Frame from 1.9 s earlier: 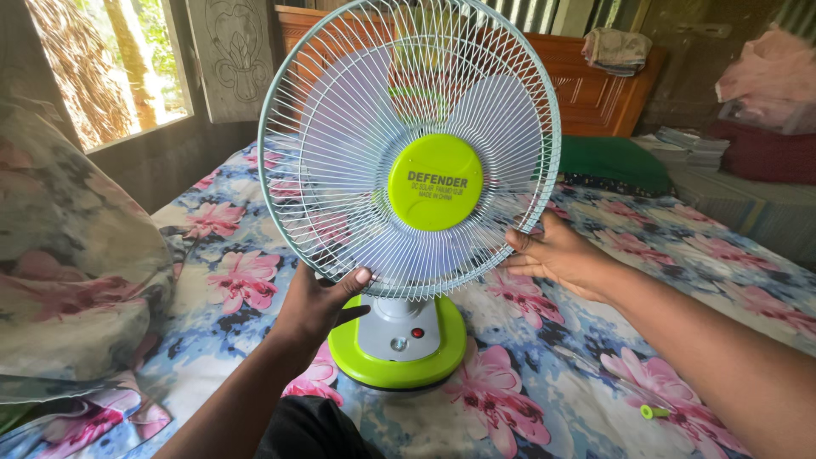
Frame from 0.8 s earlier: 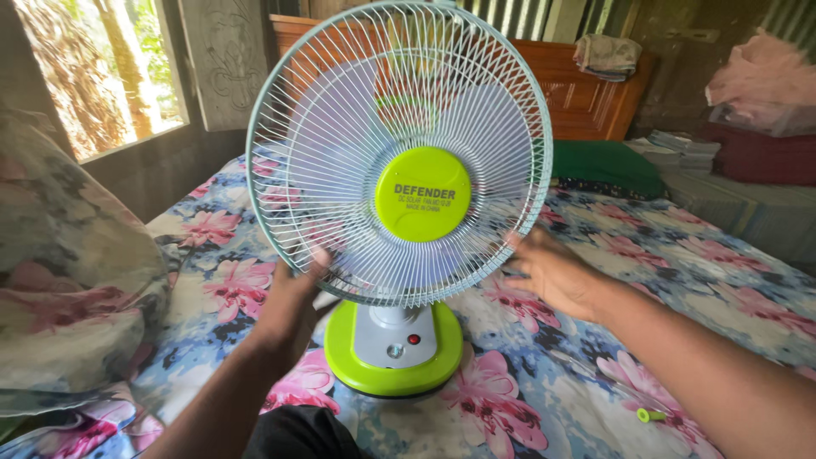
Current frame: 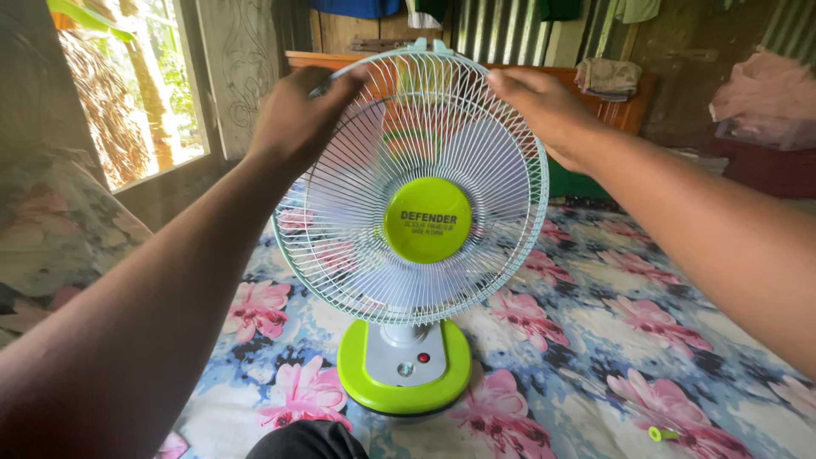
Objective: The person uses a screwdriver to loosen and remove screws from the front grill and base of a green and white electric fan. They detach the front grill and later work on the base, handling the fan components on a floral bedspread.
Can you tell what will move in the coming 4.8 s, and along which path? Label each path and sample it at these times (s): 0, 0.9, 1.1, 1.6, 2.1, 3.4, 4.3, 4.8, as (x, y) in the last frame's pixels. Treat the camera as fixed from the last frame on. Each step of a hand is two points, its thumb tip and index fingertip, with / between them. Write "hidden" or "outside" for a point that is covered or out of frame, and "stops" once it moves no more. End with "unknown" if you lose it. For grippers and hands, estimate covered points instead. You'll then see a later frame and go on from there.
left hand: (359, 78)/(331, 80) (282, 98)/(311, 116) (270, 104)/(311, 134) (260, 139)/(331, 166) (276, 204)/(314, 202) (306, 287)/(326, 268) (314, 280)/(353, 256) (277, 265)/(302, 264)
right hand: (498, 82)/(486, 81) (539, 113)/(494, 137) (541, 118)/(500, 144) (556, 141)/(501, 169) (554, 177)/(499, 198) (519, 260)/(511, 253) (499, 316)/(497, 310) (547, 407)/(553, 418)

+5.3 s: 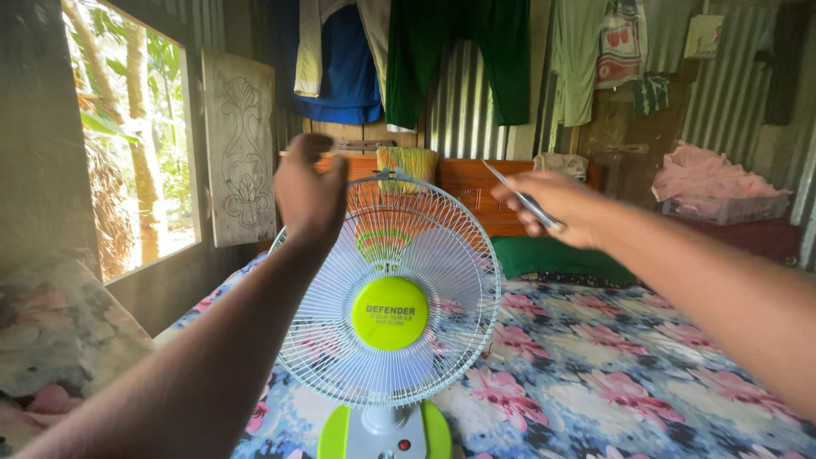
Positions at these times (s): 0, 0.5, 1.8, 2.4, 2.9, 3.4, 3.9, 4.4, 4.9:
dark-handled screwdriver: (525, 201) (447, 176) stops
left hand: (336, 159)/(325, 144) (383, 171)/(382, 168) (382, 171)/(381, 169) (397, 177)/(398, 169) (396, 178)/(394, 169) (395, 177)/(394, 168) (393, 175)/(395, 166) (393, 179)/(396, 169) (395, 179)/(397, 173)
right hand: (513, 184)/(502, 198) (447, 181)/(437, 175) (456, 170)/(451, 168) (450, 181)/(452, 165) (449, 169)/(446, 165) (452, 169)/(444, 167) (457, 180)/(455, 174) (460, 170)/(461, 171) (460, 159)/(456, 172)

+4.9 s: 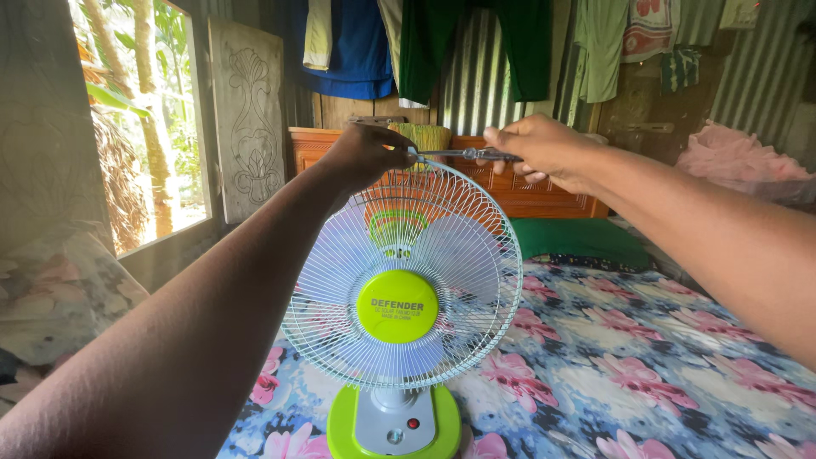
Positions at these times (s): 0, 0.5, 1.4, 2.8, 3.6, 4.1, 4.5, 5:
left hand: (413, 160)/(415, 154) (416, 162)/(397, 162) (416, 162)/(393, 157) (413, 160)/(392, 155) (415, 161)/(394, 155) (416, 163)/(397, 157) stops
right hand: (485, 139)/(480, 154) (481, 144)/(481, 162) (488, 156)/(486, 159) (479, 144)/(480, 158) (483, 151)/(481, 152) (483, 142)/(480, 165) (478, 144)/(477, 159) (477, 162)/(469, 147)

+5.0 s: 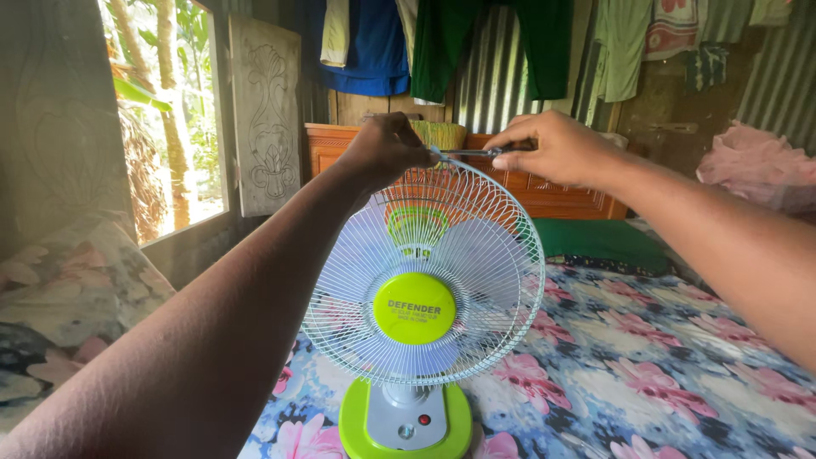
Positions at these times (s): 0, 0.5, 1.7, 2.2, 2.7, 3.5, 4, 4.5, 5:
dark-handled screwdriver: (490, 152) (490, 157) (492, 160) (487, 156) (479, 151) (485, 154) (488, 157) (518, 182) (528, 190)
left hand: (434, 161)/(419, 153) (434, 162)/(415, 156) (436, 161)/(417, 153) (433, 166)/(415, 156) (432, 163)/(415, 155) (435, 161)/(415, 153) (435, 161)/(416, 153) (406, 179)/(368, 151) (366, 226)/(323, 187)
right hand: (494, 161)/(487, 146) (495, 149)/(493, 155) (489, 145)/(498, 162) (486, 160)/(494, 156) (492, 162)/(496, 156) (492, 157)/(492, 153) (482, 145)/(489, 168) (505, 209)/(505, 187) (510, 223)/(512, 195)

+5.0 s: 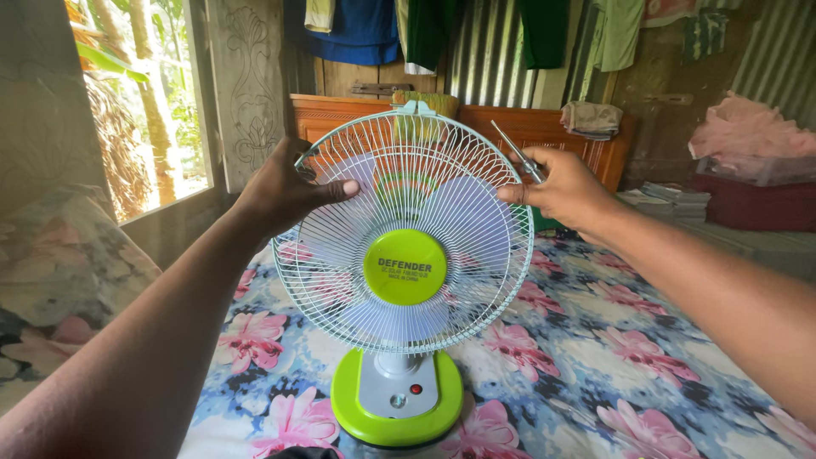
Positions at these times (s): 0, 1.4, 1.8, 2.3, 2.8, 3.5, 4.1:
green and white electric fan: (403, 277) (399, 275) (402, 267) (405, 259) (404, 257) (380, 272) (368, 269)
dark-handled screwdriver: (524, 159) (511, 349) (512, 338) (513, 335) (512, 339) (559, 453) (537, 450)
left hand: (353, 196)/(306, 155) (329, 329)/(347, 325) (357, 330)/(357, 331) (363, 327)/(369, 328) (364, 321)/(355, 338) (417, 378)/(384, 355) (414, 347)/(394, 347)
right hand: (504, 194)/(507, 166) (498, 325)/(501, 327) (498, 311)/(501, 321) (503, 304)/(503, 317) (501, 303)/(500, 315) outside/(539, 458) outside

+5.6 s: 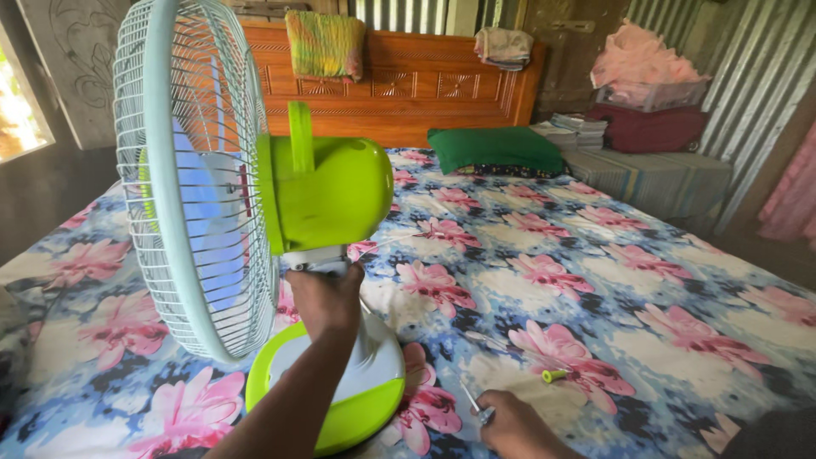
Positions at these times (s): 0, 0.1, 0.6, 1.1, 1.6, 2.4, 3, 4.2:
green and white electric fan: (283, 229) (284, 228) (298, 233) (296, 234) (256, 236) (276, 252) (264, 251) (264, 252)
dark-handled screwdriver: (479, 411) (477, 412) (463, 436) stops
small green plastic knob: (555, 375) (555, 375) (535, 364) (520, 356) (391, 129) (376, 144) stops
left hand: (361, 265)/(312, 265) (361, 271)/(316, 268) (377, 297)/(339, 280) (365, 322)/(325, 288) (356, 201)/(338, 161) (378, 160)/(367, 152) (372, 167)/(359, 151) (374, 180)/(357, 158)
right hand: (482, 426)/(477, 405) (477, 437)/(477, 408) (511, 372)/(505, 355) (515, 339)/(516, 343) (408, 110)/(397, 101) (371, 141)/(369, 134) (369, 142)/(369, 139) (379, 149)/(351, 134)

